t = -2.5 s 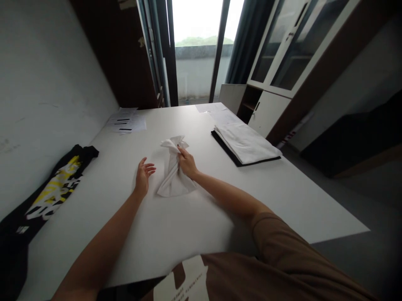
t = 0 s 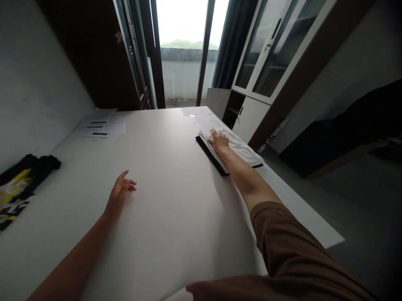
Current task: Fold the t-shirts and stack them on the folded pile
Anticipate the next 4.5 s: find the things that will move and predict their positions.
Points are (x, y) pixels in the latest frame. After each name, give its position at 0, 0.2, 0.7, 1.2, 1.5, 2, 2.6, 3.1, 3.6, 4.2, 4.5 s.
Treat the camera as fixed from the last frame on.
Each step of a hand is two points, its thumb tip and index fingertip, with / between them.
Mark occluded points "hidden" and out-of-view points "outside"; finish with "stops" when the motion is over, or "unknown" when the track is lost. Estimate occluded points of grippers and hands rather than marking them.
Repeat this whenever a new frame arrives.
left hand: (128, 181)/(129, 172) (128, 180)/(129, 172) (130, 181)/(129, 172) (132, 181)/(130, 173) (133, 182)/(130, 173) (133, 183)/(131, 173) (137, 186)/(135, 174) (138, 186)/(136, 175) stops
right hand: (214, 139)/(215, 134) (215, 131)/(218, 133) (229, 134)/(232, 133) (224, 134)/(226, 133) (229, 130)/(231, 128) (235, 159)/(230, 157) (229, 163)/(226, 157) (231, 161)/(228, 159) (240, 155)/(238, 151) (253, 154)/(255, 151) (258, 157)/(258, 152)

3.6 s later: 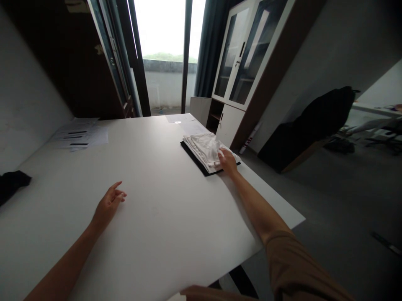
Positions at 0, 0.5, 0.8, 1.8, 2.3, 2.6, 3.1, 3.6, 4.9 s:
black t-shirt with yellow and white print: (10, 185) (10, 185) (10, 185) (10, 185) (10, 185) (10, 185) outside (112, 227) (133, 226)
left hand: (123, 194)/(122, 183) (125, 193)/(123, 183) (125, 193)/(123, 183) (124, 193)/(124, 184) (118, 194)/(124, 187) (27, 219)/(26, 212) (51, 215)/(49, 218) (112, 211)/(113, 202) unknown
right hand: (219, 156)/(218, 152) (231, 154)/(233, 151) (235, 156)/(235, 152) (207, 143)/(212, 140) (203, 151)/(209, 144) unknown

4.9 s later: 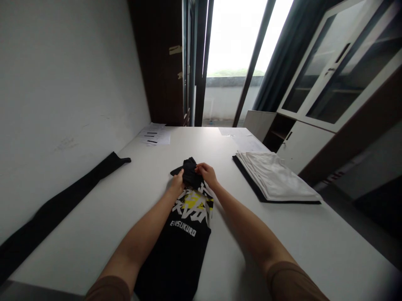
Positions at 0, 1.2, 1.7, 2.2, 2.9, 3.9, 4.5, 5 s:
black t-shirt with yellow and white print: (185, 219) (183, 222) (185, 222) (185, 210) (184, 211) (178, 217) (178, 178) (178, 121)
right hand: (199, 167)/(197, 168) (186, 191)/(181, 192) (192, 177)/(194, 171) (210, 162)/(209, 166) (195, 168)/(195, 168) (198, 172)/(204, 183) (260, 135)/(252, 137) outside

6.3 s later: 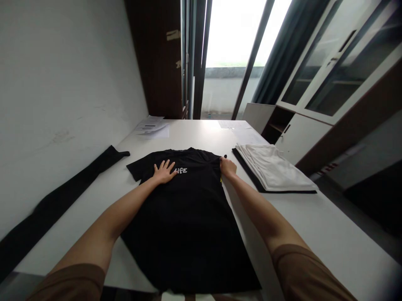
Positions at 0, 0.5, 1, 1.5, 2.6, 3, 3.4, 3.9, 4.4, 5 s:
black t-shirt with yellow and white print: (185, 209) (191, 204) (187, 201) (188, 195) (185, 185) (186, 189) (182, 192) (181, 195) (183, 196) (184, 192)
right hand: (221, 161)/(220, 160) (220, 153)/(221, 152) (201, 164)/(203, 158) (201, 155)/(203, 150) (224, 208)/(221, 198) (231, 210)/(226, 209) (228, 223)/(225, 223) (232, 254)/(223, 251) (226, 178)/(226, 174) (218, 160)/(220, 155)

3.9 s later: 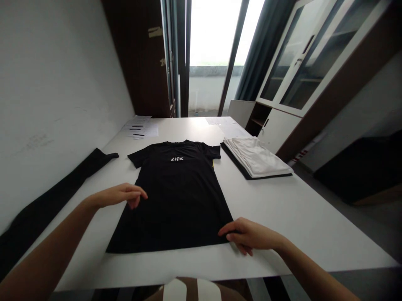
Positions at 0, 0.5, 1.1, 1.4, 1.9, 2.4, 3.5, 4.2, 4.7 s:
black t-shirt with yellow and white print: (176, 191) (178, 192) (179, 188) (178, 187) (177, 185) (176, 184) (164, 184) stops
left hand: (142, 196)/(146, 202) (170, 168)/(168, 161) (170, 160)/(167, 154) (172, 157)/(169, 152) (218, 219)/(229, 213) (221, 212)/(224, 210) (174, 216)/(175, 215) (180, 219)/(182, 217) (161, 225)/(169, 209)
right hand: (228, 236)/(220, 236) (217, 171)/(216, 167) (208, 155)/(210, 150) (213, 151)/(214, 147) (215, 146)/(221, 143) (214, 146)/(212, 143) (162, 141)/(162, 137) (167, 154)/(171, 149) (164, 152)/(164, 151)

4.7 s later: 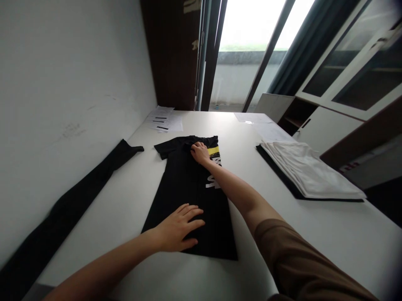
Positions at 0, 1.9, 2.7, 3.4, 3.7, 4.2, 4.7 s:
black t-shirt with yellow and white print: (192, 191) (208, 190) (209, 194) stops
left hand: (196, 243)/(206, 225) (216, 238)/(227, 229) (220, 259)/(234, 259) (221, 234)/(227, 216) (221, 235)/(228, 214) unknown
right hand: (192, 151)/(191, 149) (219, 139)/(218, 141) (224, 142)/(228, 140) (213, 139)/(215, 139) (219, 140)/(222, 143) (228, 150)/(230, 146) (210, 137)/(211, 136)

